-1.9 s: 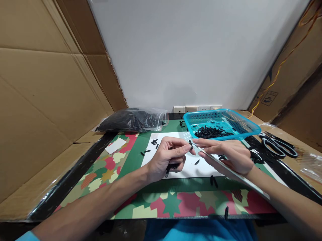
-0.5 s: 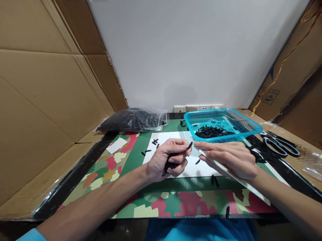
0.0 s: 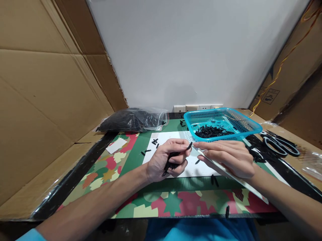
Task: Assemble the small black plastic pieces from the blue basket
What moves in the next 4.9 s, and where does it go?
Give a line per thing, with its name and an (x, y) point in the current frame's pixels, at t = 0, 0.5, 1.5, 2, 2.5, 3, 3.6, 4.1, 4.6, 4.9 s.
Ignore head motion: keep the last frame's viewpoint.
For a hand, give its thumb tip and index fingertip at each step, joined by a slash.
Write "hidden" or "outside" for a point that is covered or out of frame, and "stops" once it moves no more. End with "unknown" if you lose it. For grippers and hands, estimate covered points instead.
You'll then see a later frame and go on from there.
metal tweezers: (230, 175) (225, 177) (228, 174) (229, 174) (231, 174) (232, 166) (228, 164) (217, 175) (214, 183) (201, 182)
bunch of black plastic pieces: (170, 165) (171, 165) (169, 163) (169, 163) (169, 163) (172, 167) (175, 163) (175, 166) (167, 156) (167, 160)
small black plastic piece: (190, 145) (190, 148) (187, 144) (187, 147) (187, 146) (191, 141) (189, 141) (190, 142) (182, 141) (182, 146)
left hand: (187, 146)/(187, 155) (189, 147)/(189, 156) (183, 146)/(183, 153) (183, 148)/(182, 155) (185, 146)/(185, 154) (190, 143)/(191, 151) (191, 144)/(190, 150) (191, 143)/(192, 152) (179, 142)/(179, 149) (180, 146)/(178, 154)
right hand: (201, 157)/(205, 160) (202, 158)/(206, 167) (201, 156)/(204, 162) (201, 157)/(203, 161) (200, 158)/(203, 161) (202, 152)/(205, 155) (200, 150)/(205, 156) (199, 154)/(202, 160) (194, 163)/(194, 163) (193, 163)/(197, 165)

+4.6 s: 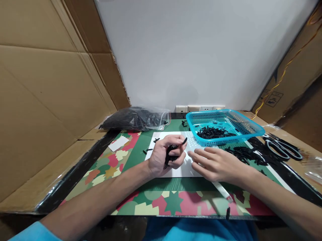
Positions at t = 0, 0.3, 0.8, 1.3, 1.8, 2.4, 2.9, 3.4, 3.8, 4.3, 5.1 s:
metal tweezers: (215, 183) (202, 182) (204, 180) stops
bunch of black plastic pieces: (170, 155) (170, 158) (172, 159) (172, 159) (174, 161) (175, 161) (175, 161) (175, 161) (175, 161) (175, 161) (176, 165)
small black plastic piece: (185, 141) (185, 145) (186, 148) (185, 148) (190, 150) (192, 147) (195, 146) (194, 147) stops
left hand: (182, 142)/(181, 149) (183, 145)/(180, 153) (184, 147)/(182, 154) (183, 146)/(181, 153) (187, 149)/(184, 157) (192, 141)/(188, 153) (191, 143)/(188, 149) (192, 144)/(188, 152) (192, 143)/(188, 153) (192, 144)/(190, 154) (196, 145)/(192, 156)
right hand: (196, 163)/(196, 163) (195, 163)/(198, 165) (204, 160)/(190, 150) (201, 157)/(186, 146) (201, 154)/(195, 147) (202, 151)/(200, 151) (202, 148)/(201, 149) (203, 148)/(201, 149) (202, 149)/(200, 148) (203, 149)/(200, 149) (205, 149)/(199, 149)

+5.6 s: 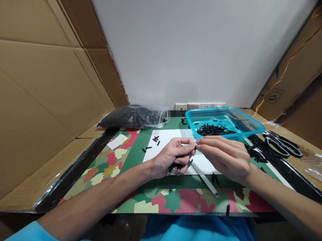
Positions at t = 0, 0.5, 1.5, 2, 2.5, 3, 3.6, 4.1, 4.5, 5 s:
bunch of black plastic pieces: (176, 165) (176, 169) (177, 172) (179, 175) (178, 174) (177, 169) (175, 165) (177, 171) (176, 167) (176, 167)
small black plastic piece: (195, 147) (197, 149) (198, 149) (198, 150) (198, 152) (198, 153) (193, 148) (198, 147) (202, 147) (200, 144)
left hand: (196, 144)/(191, 155) (198, 147)/(192, 156) (196, 147)/(192, 156) (200, 150)/(195, 161) (201, 149)/(198, 159) (200, 146)/(199, 154) (192, 140)/(195, 146) (200, 147)/(200, 152) (195, 140)/(192, 151) (195, 143)/(192, 149)
right hand: (205, 152)/(197, 151) (205, 152)/(198, 151) (206, 153)/(201, 152) (206, 155)/(199, 157) (205, 152)/(200, 156) (206, 149)/(200, 155) (201, 154)/(197, 151) (204, 155)/(200, 156) (208, 149)/(204, 149) (204, 146)/(203, 143)

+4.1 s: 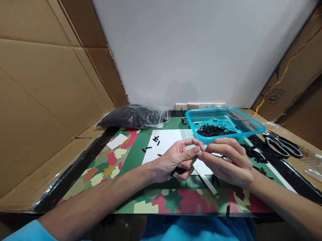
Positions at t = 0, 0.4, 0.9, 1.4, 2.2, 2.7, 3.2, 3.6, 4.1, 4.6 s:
bunch of black plastic pieces: (178, 171) (176, 167) (176, 167) (176, 165) (175, 155) (180, 164) (181, 163) (179, 167) (178, 166) (178, 164)
small black plastic piece: (198, 147) (203, 147) (200, 144) (198, 142) (207, 128) hidden hidden hidden hidden hidden
small black plastic piece: hidden hidden hidden hidden hidden hidden (194, 154) (197, 146) (197, 142) (197, 140)
left hand: (201, 148)/(200, 152) (195, 140)/(192, 151) (196, 143)/(192, 149) (196, 142)/(191, 149) (186, 134)/(189, 143) (190, 138)/(193, 149) (191, 137)/(192, 149) (194, 138)/(193, 150) (194, 138)/(191, 147) (193, 138)/(190, 145)
right hand: (204, 155)/(200, 156) (209, 150)/(204, 149) (204, 146)/(204, 143) (203, 145)/(201, 145) (209, 129)/(206, 124) (186, 177)/(181, 177) (202, 158)/(196, 159) (206, 151)/(202, 151) (203, 146)/(200, 144) (205, 142)/(201, 140)

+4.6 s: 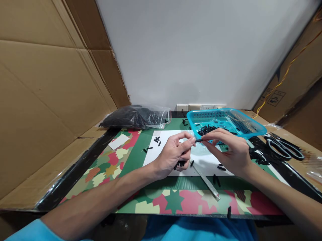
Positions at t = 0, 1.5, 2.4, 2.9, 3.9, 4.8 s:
left hand: (195, 138)/(192, 145) (196, 137)/(194, 150) (199, 142)/(196, 151) (197, 140)/(194, 150) (194, 138)/(194, 150) (195, 138)/(191, 152)
right hand: (206, 143)/(202, 141) (205, 143)/(203, 148) (207, 147)/(204, 140) (207, 146)/(204, 143) (207, 144)/(205, 144) (204, 146)/(202, 146)

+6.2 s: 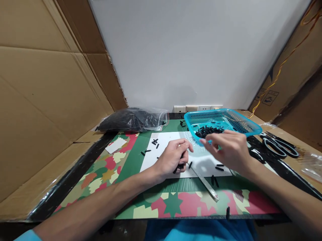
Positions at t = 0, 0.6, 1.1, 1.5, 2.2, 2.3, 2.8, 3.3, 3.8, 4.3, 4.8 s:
left hand: (192, 141)/(192, 150) (197, 148)/(197, 154) (193, 143)/(191, 152) (192, 142)/(190, 150) (192, 143)/(190, 149) (191, 143)/(191, 149) (191, 144)/(191, 148) (191, 142)/(191, 151) stops
right hand: (203, 142)/(209, 146) (194, 181)/(187, 177) (203, 147)/(199, 146) (201, 148)/(198, 145) (202, 147)/(199, 145) (202, 146)/(200, 145) (203, 146)/(201, 145) (202, 147)/(199, 148) stops

